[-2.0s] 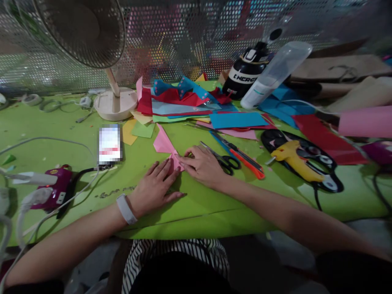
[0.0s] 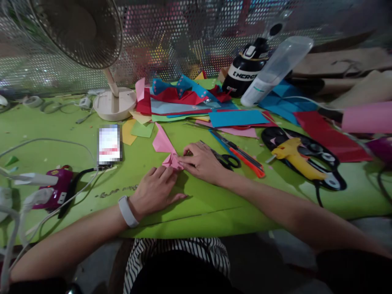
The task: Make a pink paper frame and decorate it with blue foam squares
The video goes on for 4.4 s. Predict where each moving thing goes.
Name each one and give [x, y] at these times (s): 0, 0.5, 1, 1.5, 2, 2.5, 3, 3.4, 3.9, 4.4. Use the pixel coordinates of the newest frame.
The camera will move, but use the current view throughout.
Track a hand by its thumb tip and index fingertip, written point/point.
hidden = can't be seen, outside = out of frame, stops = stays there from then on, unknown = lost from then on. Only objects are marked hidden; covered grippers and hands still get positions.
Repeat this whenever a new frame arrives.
pink paper glasses frame: [168, 151] [169, 152] [170, 151] [169, 151] [169, 150] [167, 153] [160, 141] [160, 163] [168, 166] [173, 164]
left hand: [187, 197]/[180, 170] [187, 196]/[177, 176] [186, 198]/[179, 172] [185, 203]/[175, 175] [182, 204]/[172, 178] [172, 187]/[159, 181] [151, 150]/[144, 161] [158, 154]/[158, 157] [164, 160]/[166, 151] [169, 168]/[172, 162]
right hand: [179, 163]/[175, 160] [180, 164]/[175, 159] [179, 163]/[174, 159] [180, 164]/[175, 160] [183, 167]/[176, 160] [179, 150]/[169, 149] [170, 147]/[174, 148] [176, 167]/[165, 162] [178, 178]/[164, 168] [181, 173]/[174, 164]

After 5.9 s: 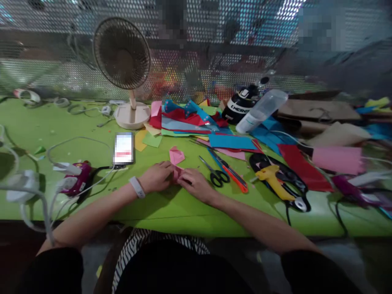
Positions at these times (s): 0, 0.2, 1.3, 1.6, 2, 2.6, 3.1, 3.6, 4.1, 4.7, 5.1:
left hand: [172, 180]/[175, 176] [172, 176]/[173, 176] [167, 177]/[175, 167] [169, 184]/[178, 176] [173, 192]/[178, 185] [181, 201]/[180, 179] stops
right hand: [176, 180]/[178, 183] [179, 179]/[178, 183] [176, 178]/[179, 181] [176, 177]/[180, 182] [180, 175]/[180, 180] [183, 175]/[175, 166] [184, 177]/[174, 168] [183, 177]/[175, 169] [192, 174]/[180, 168] stops

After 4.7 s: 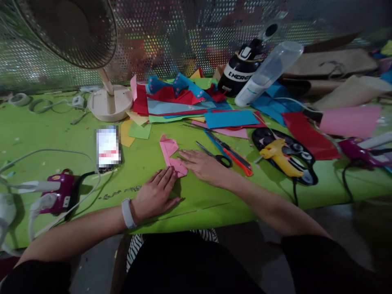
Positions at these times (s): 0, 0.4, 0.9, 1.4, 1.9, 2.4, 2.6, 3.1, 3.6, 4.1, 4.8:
right hand: [191, 167]/[176, 161] [191, 167]/[176, 161] [191, 166]/[176, 160] [191, 166]/[177, 160] [191, 167]/[176, 161] [190, 167]/[177, 161] [187, 170]/[176, 162] [180, 191]/[175, 172] [180, 193]/[177, 173] stops

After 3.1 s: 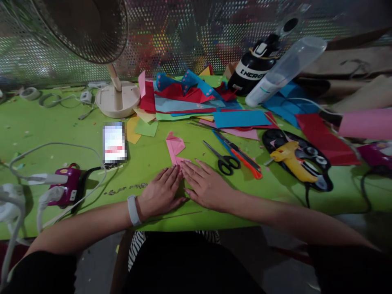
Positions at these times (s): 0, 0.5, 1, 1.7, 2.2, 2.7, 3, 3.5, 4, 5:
left hand: [187, 199]/[182, 173] [187, 200]/[183, 172] [187, 199]/[184, 172] [187, 200]/[184, 171] [188, 200]/[183, 171] [186, 199]/[183, 173] [187, 200]/[182, 173] [186, 200]/[182, 173] [182, 199]/[177, 176] [170, 169]/[160, 170]
right hand: [185, 189]/[181, 170] [185, 192]/[183, 171] [186, 192]/[183, 172] [185, 194]/[183, 172] [185, 194]/[181, 171] [184, 192]/[181, 172] [190, 171]/[192, 171] [179, 177]/[192, 180] [181, 177]/[192, 180] [176, 176]/[175, 163]

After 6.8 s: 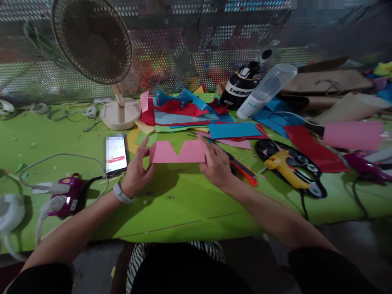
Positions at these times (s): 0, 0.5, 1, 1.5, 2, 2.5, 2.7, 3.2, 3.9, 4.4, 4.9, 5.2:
pink paper glasses frame: [178, 156] [177, 159] [174, 162] [175, 163] [177, 151] [175, 154] [173, 155] [163, 158] [174, 146] [155, 135] [166, 164] [170, 167]
left hand: [153, 161]/[149, 136] [159, 169]/[156, 143] [156, 169]/[151, 142] [158, 166]/[149, 142] [161, 173]/[165, 152] [163, 176]/[170, 166] [165, 174]/[169, 165] [160, 162]/[162, 165] [164, 165]/[166, 162] [159, 160]/[161, 155] [156, 153]/[157, 149] [164, 169]/[163, 157]
right hand: [203, 156]/[197, 132] [194, 152]/[199, 129] [191, 168]/[190, 134] [191, 162]/[185, 148] [191, 159]/[190, 143] [181, 163]/[182, 151] [182, 162]/[182, 165] [182, 168]/[179, 170] [187, 153]/[189, 156] [174, 174]/[171, 169] [215, 153]/[217, 150] [219, 153]/[219, 150]

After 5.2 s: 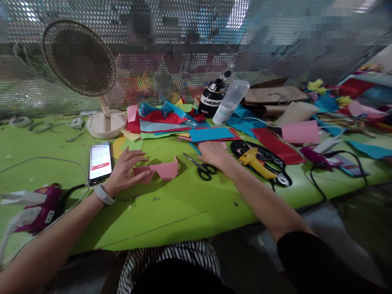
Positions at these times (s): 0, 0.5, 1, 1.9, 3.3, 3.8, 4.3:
pink paper glasses frame: [155, 170] [154, 158] stops
narrow blue foam strip: [195, 148] [200, 148] [181, 184] [166, 166] [165, 186] [147, 187] [145, 183]
black-handled scissors: [201, 167] [201, 167] [201, 167] [200, 166] [179, 149] [175, 161] [177, 176]
left hand: [149, 171]/[148, 161] [147, 164]/[145, 148] [167, 193]/[169, 174] [158, 175]/[158, 178] [164, 182]/[166, 180] [159, 174]/[160, 178] [155, 169]/[157, 173]
right hand: [201, 156]/[201, 153] [205, 152]/[204, 152] [174, 186]/[169, 186] [209, 173]/[205, 164] [172, 167]/[180, 155] [175, 175]/[178, 166] [178, 187]/[183, 186]

